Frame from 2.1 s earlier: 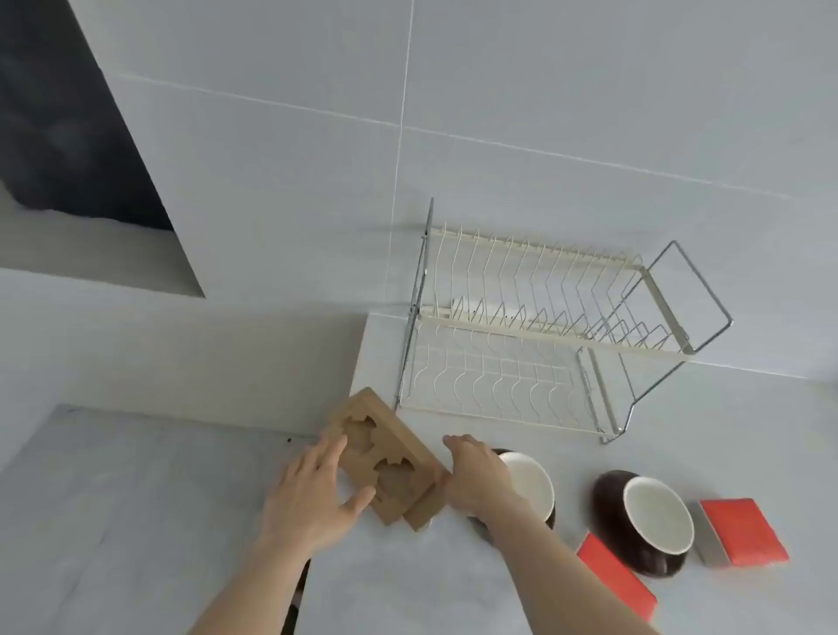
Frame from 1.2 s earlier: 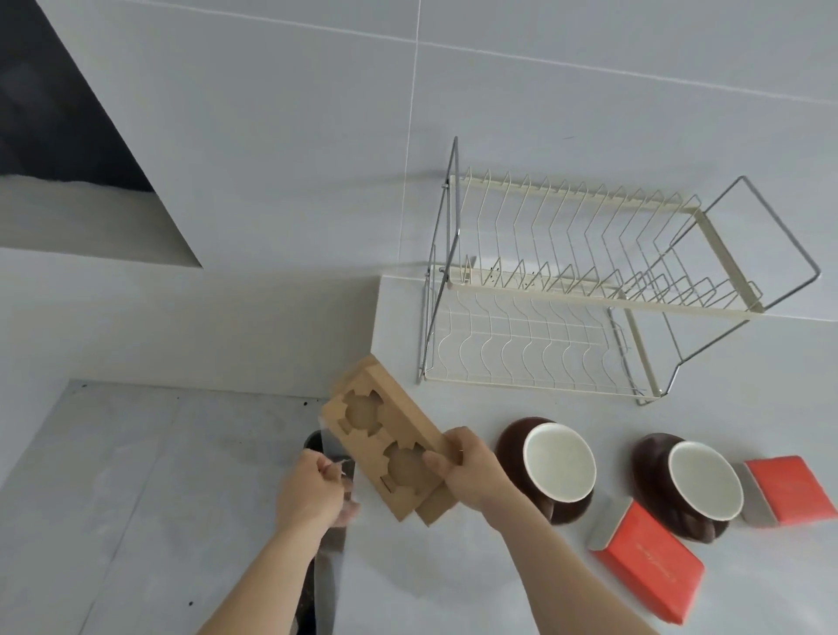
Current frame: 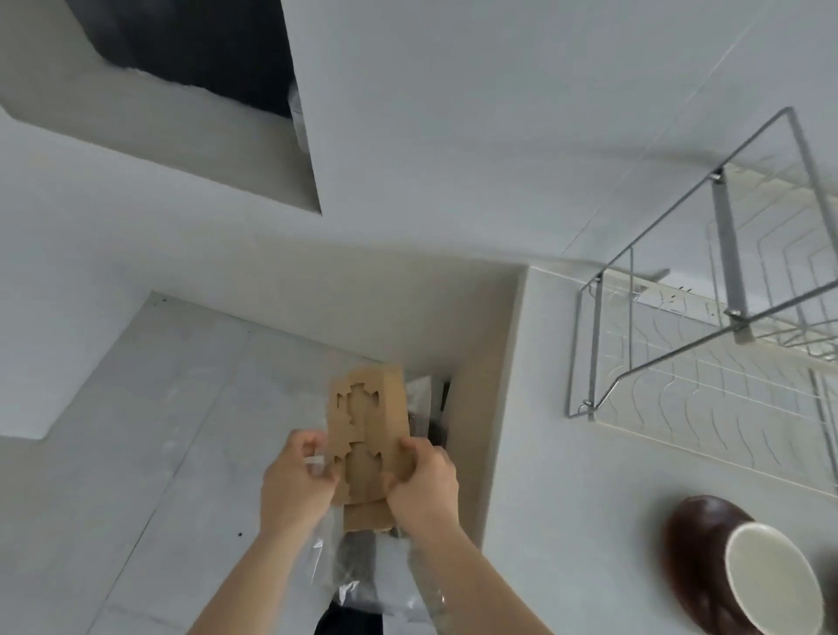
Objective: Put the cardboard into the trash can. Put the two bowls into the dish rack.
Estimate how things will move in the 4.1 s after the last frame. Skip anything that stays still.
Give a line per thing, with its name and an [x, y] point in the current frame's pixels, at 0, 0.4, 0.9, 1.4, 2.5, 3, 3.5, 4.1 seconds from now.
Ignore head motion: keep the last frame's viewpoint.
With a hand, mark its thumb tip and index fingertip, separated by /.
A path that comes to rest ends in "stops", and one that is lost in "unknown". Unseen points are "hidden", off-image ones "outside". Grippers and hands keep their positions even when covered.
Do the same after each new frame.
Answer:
brown cardboard insert with clear plastic wrap: [368, 445] [386, 466] [398, 452] [389, 441] hidden hidden hidden hidden
brown and white bowl with saucer: [753, 576] [753, 576] [753, 576] [753, 576] [753, 576] [753, 576] [761, 583] [799, 539]
left hand: [335, 465]/[327, 441] [365, 488]/[379, 482] [391, 480]/[393, 466] [378, 444]/[375, 423] [678, 502]/[643, 429] [793, 571]/[716, 494] [784, 576]/[712, 536] [826, 543]/[760, 510]
right hand: [388, 471]/[401, 435] [391, 486]/[402, 474] [405, 469]/[411, 458] [400, 460]/[419, 437] [745, 532]/[778, 482] outside [837, 614]/[820, 616] outside

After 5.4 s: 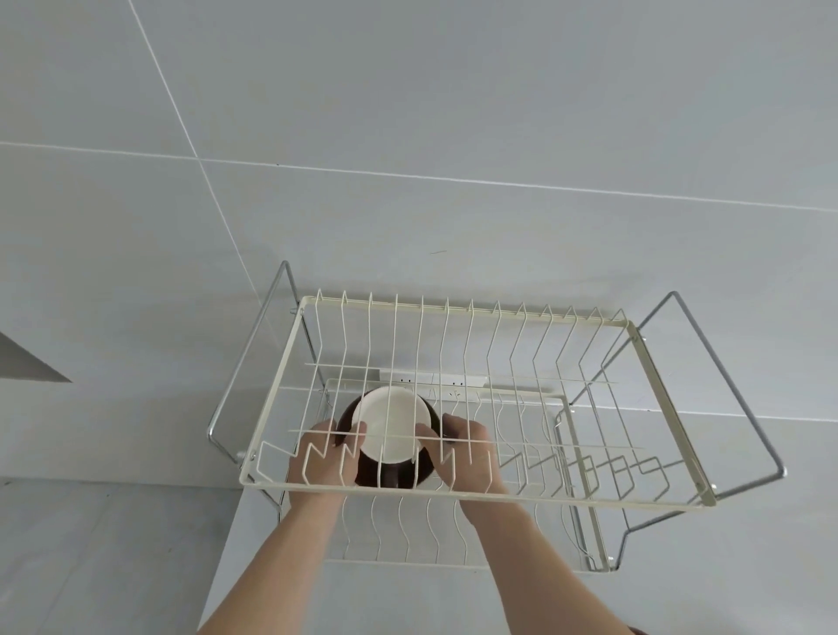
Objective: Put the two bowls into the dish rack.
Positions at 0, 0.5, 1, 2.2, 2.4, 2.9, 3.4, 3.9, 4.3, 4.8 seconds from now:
right hand: [416, 426]/[440, 452] [414, 414]/[421, 425] [420, 412]/[451, 404] [450, 474]/[499, 415] [501, 544]/[549, 472] outside/[701, 613] outside outside outside outside

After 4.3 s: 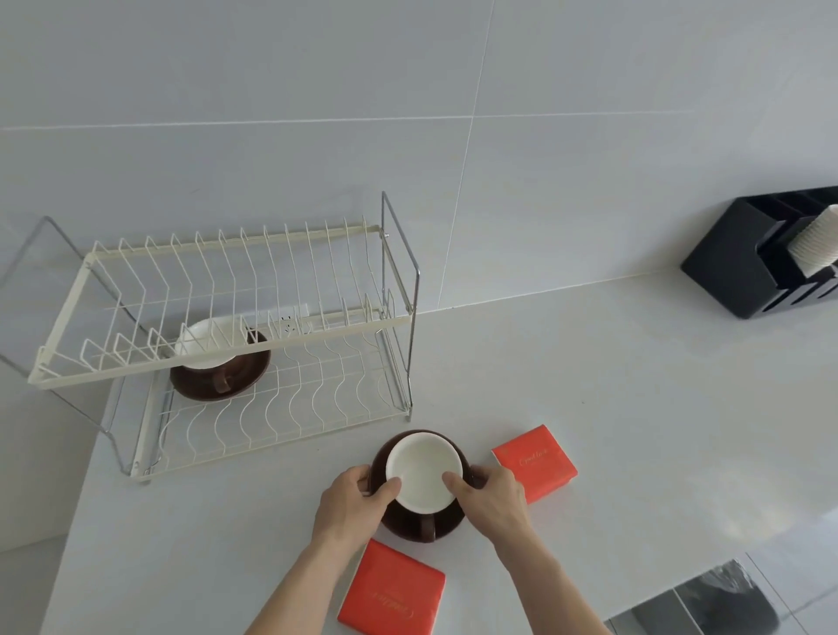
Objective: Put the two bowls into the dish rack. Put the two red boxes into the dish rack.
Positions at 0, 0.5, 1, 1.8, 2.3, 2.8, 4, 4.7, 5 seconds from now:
brown and white bowl with saucer: [422, 482] [354, 444] [320, 386] [326, 343] stops
left hand: [398, 481]/[385, 473] [329, 448]/[327, 450] [297, 387]/[298, 401] [313, 348]/[306, 363] unknown
right hand: [447, 475]/[457, 493] [383, 433]/[394, 448] [347, 372]/[357, 388] [340, 328]/[353, 352] [352, 328]/[355, 341] [337, 309]/[364, 315] [336, 365]/[347, 314] [436, 470]/[451, 421] [498, 488]/[523, 448]

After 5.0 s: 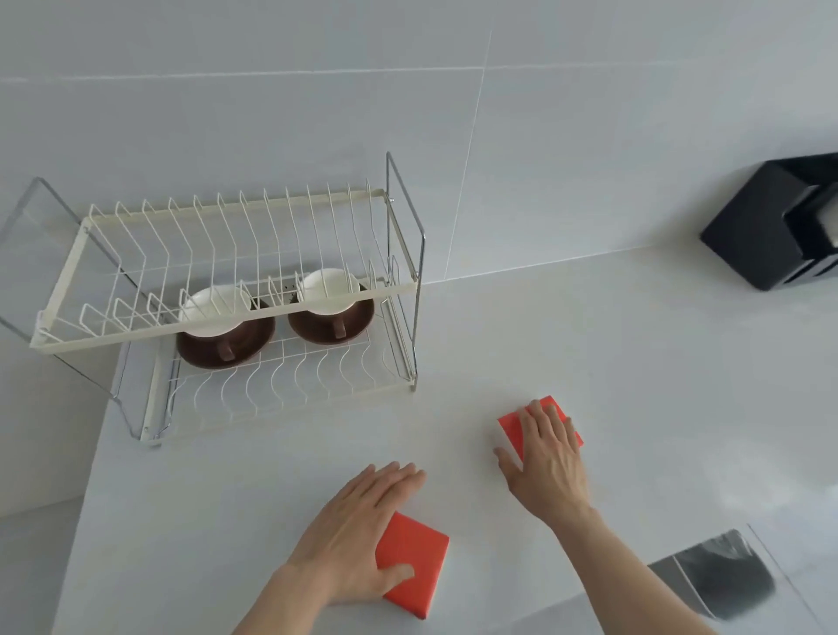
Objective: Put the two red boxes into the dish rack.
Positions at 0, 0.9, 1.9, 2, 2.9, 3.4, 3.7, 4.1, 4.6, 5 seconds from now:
red box with white sides: [406, 560] [373, 492] [397, 255] [360, 192] [186, 252] stops
red box with white sides: [540, 431] [470, 436] [498, 247] [490, 195] [309, 245] [308, 247] [307, 242] stops
left hand: [420, 562]/[427, 465] [381, 520]/[387, 448] [409, 305]/[406, 208] [377, 250]/[364, 144] [205, 282]/[193, 210] [200, 273]/[195, 212] [195, 270]/[192, 207] stops
right hand: [500, 453]/[526, 414] [460, 473]/[454, 395] [475, 276]/[521, 202] [464, 225]/[517, 144] [289, 275]/[292, 208] [302, 263]/[305, 226] [301, 265]/[300, 221] [302, 263]/[302, 221] [313, 260]/[305, 221] [312, 262]/[303, 218]

